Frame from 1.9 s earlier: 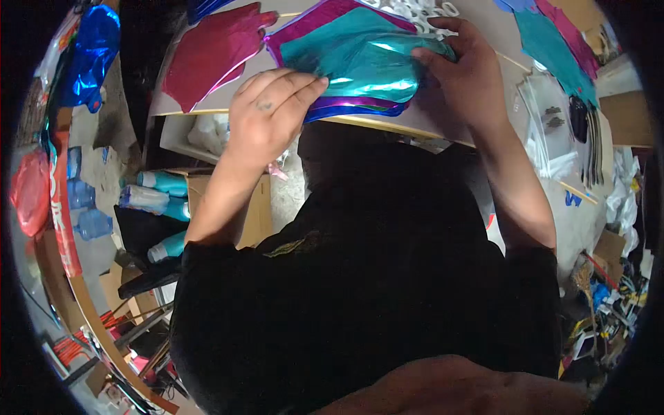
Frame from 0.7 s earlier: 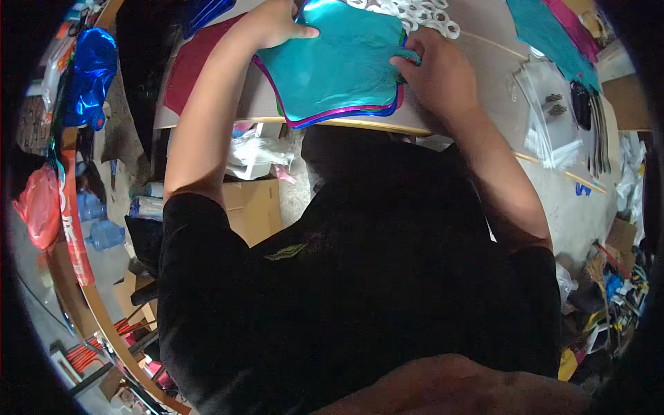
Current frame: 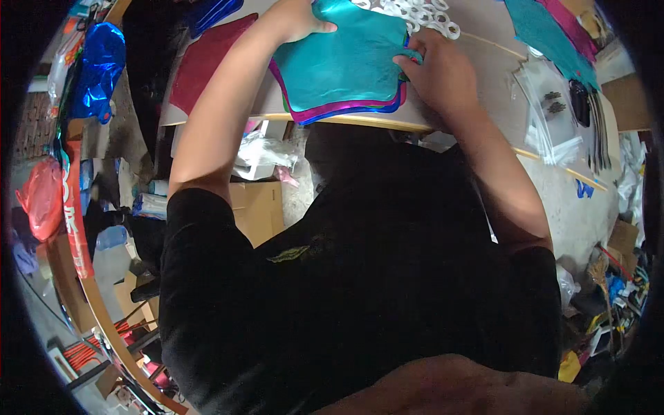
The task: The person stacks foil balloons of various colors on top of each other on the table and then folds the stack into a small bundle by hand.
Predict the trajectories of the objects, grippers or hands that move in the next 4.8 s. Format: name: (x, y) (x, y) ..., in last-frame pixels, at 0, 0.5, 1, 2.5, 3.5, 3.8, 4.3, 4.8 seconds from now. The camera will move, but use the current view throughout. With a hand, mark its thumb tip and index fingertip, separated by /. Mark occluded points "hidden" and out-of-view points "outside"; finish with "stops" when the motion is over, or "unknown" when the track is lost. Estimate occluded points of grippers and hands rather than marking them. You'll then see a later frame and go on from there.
stack of colored foil balloons: (340, 58) (342, 62) (342, 62) (353, 76) (357, 81) (342, 68) (322, 63) (359, 66)
left hand: (331, 29)/(319, 2) (344, 37)/outside (328, 32)/(326, 9) (322, 49)/(302, 26) (303, 76)/(306, 59) (289, 68)/(295, 59) (272, 72)/(277, 62) (302, 63)/(306, 47)
right hand: (402, 59)/(417, 46) (403, 60)/(421, 48) (402, 59)/(418, 46) (417, 64)/(417, 39) (417, 64)/(423, 43) (420, 46)/(438, 28) (384, 40)/(393, 10) (419, 63)/(427, 25)

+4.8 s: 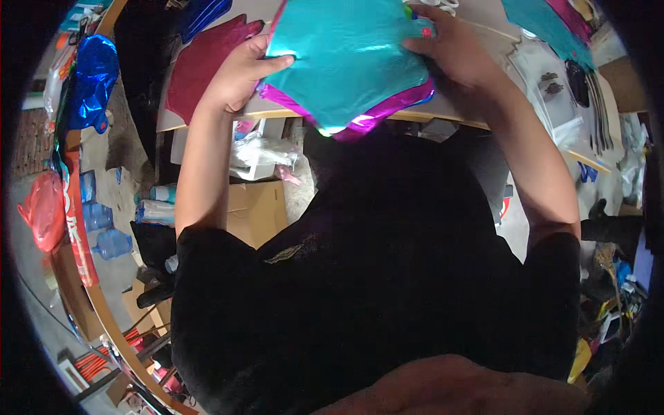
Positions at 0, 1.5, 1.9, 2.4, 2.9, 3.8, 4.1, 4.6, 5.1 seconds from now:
stack of colored foil balloons: (348, 57) (357, 62) (357, 63) (360, 67) (361, 62) (358, 59) (358, 57) (371, 60) (362, 74)
left hand: (290, 58)/(294, 42) (288, 57)/(296, 35) (297, 58)/(296, 41) (286, 87)/(293, 40) (284, 77)/(290, 46) (286, 78)/(287, 56) (287, 79)/(286, 58) (304, 59)/(307, 42) (281, 89)/(300, 52)
right hand: (408, 50)/(414, 11) (430, 56)/(434, 19) (420, 46)/(433, 5) (442, 77)/(428, 11) (441, 74)/(426, 28) (430, 40)/(429, 19) (422, 41)/(420, 20) (440, 55)/(436, 27) (451, 77)/(432, 29)

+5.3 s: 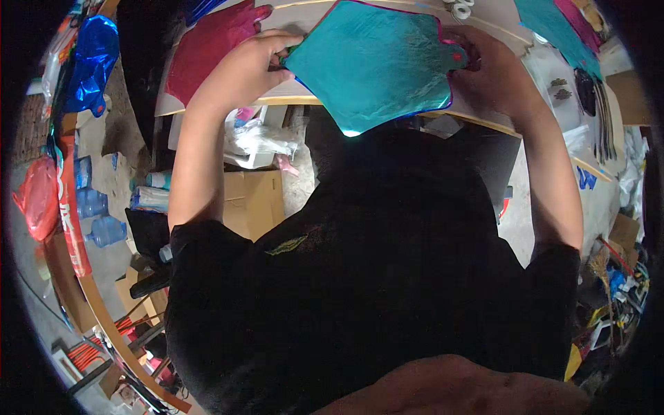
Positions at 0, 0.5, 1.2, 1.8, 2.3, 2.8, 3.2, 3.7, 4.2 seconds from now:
stack of colored foil balloons: (373, 62) (372, 64) (387, 65) (390, 70) (387, 69) (384, 70) (387, 69) (392, 63) (396, 63)
left hand: (284, 74)/(302, 40) (283, 74)/(302, 45) (313, 56)/(320, 27) (306, 73)/(317, 50) (300, 76)/(309, 56) (296, 67)/(301, 59) (302, 65)/(308, 46) (362, 21)/(362, 18) (348, 41)/(354, 22)
right hand: (462, 75)/(446, 29) (453, 56)/(450, 20) (472, 59)/(468, 29) (476, 85)/(465, 36) (471, 86)/(460, 35) (467, 60)/(460, 41) (465, 62)/(460, 41) (474, 59)/(472, 39) (476, 61)/(473, 42)

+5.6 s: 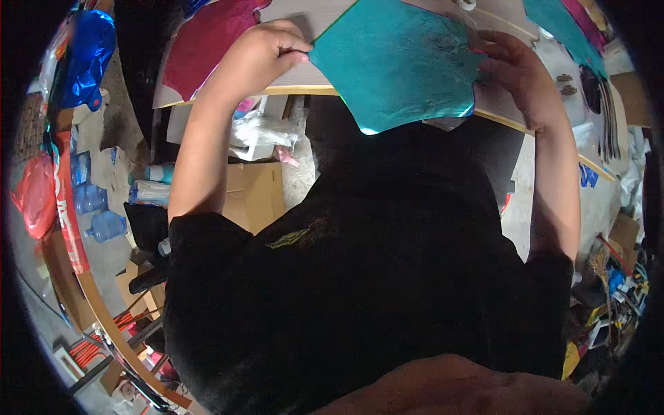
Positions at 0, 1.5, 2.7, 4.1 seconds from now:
stack of colored foil balloons: (396, 62) (397, 59) (404, 78) (401, 74)
left hand: (303, 57)/(308, 47) (357, 19)/(352, 19) (370, 36)/(401, 26) (366, 44)/(383, 43)
right hand: (486, 69)/(476, 33) (482, 56)/(477, 37) (461, 51)/(445, 38) (431, 107)/(398, 68)

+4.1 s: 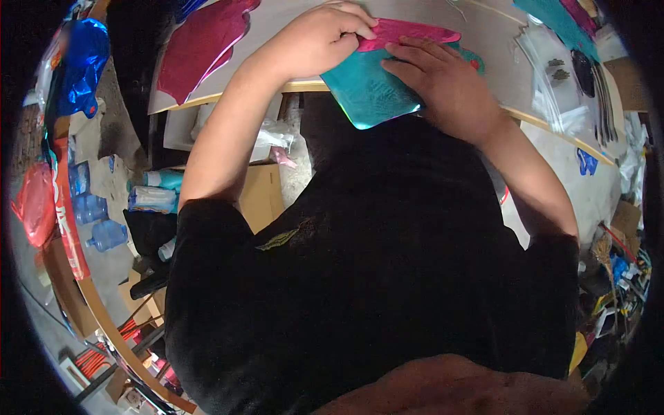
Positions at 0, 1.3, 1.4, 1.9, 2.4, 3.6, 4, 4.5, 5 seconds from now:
stack of colored foil balloons: (389, 64) (380, 64) (379, 65) (377, 43) (372, 46) (396, 48) (400, 47) (391, 59) (399, 51)
left hand: (353, 37)/(370, 35) (359, 10)/(366, 35) (361, 13)/(366, 36) (364, 43)/(354, 43) (363, 31)/(347, 34) (398, 52)/(380, 6) (394, 49)/(380, 6) (404, 37)/(404, 19) (392, 31)/(398, 26)
right hand: (422, 96)/(386, 59) (414, 98)/(396, 67) (415, 100)/(395, 78) (407, 42)/(409, 29) (390, 42)/(405, 35) (438, 118)/(443, 52) (428, 33)/(440, 11) (433, 49)/(434, 24) (419, 36)/(412, 22)

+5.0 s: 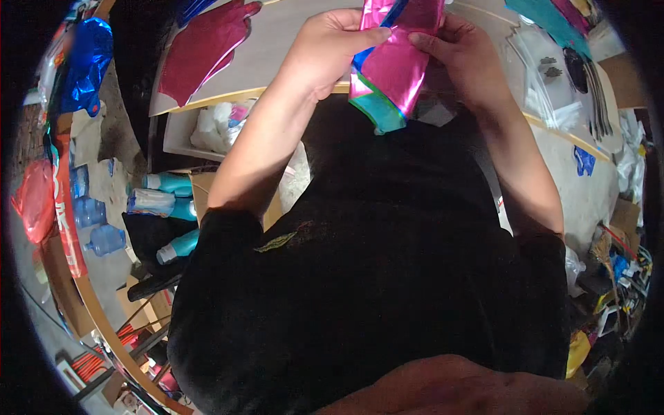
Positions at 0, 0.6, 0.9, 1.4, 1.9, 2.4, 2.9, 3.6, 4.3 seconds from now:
stack of colored foil balloons: (394, 52) (395, 61) (398, 71) (404, 83) (408, 79) (406, 79) (412, 81) (409, 83) (406, 77)
left hand: (387, 33)/(393, 28) (371, 36)/(380, 35) (380, 36)/(393, 35) (360, 33)/(385, 30) (394, 47)/(402, 50) (392, 47)/(395, 46) (370, 20)/(392, 17) (394, 44)/(409, 40) (387, 35)/(403, 36)
right hand: (413, 36)/(406, 24) (418, 41)/(411, 31) (426, 46)/(421, 37) (441, 44)/(430, 43) (445, 48)/(441, 51) (431, 42)/(425, 35) (435, 47)/(431, 41) (434, 38)/(422, 38) (436, 46)/(430, 41)

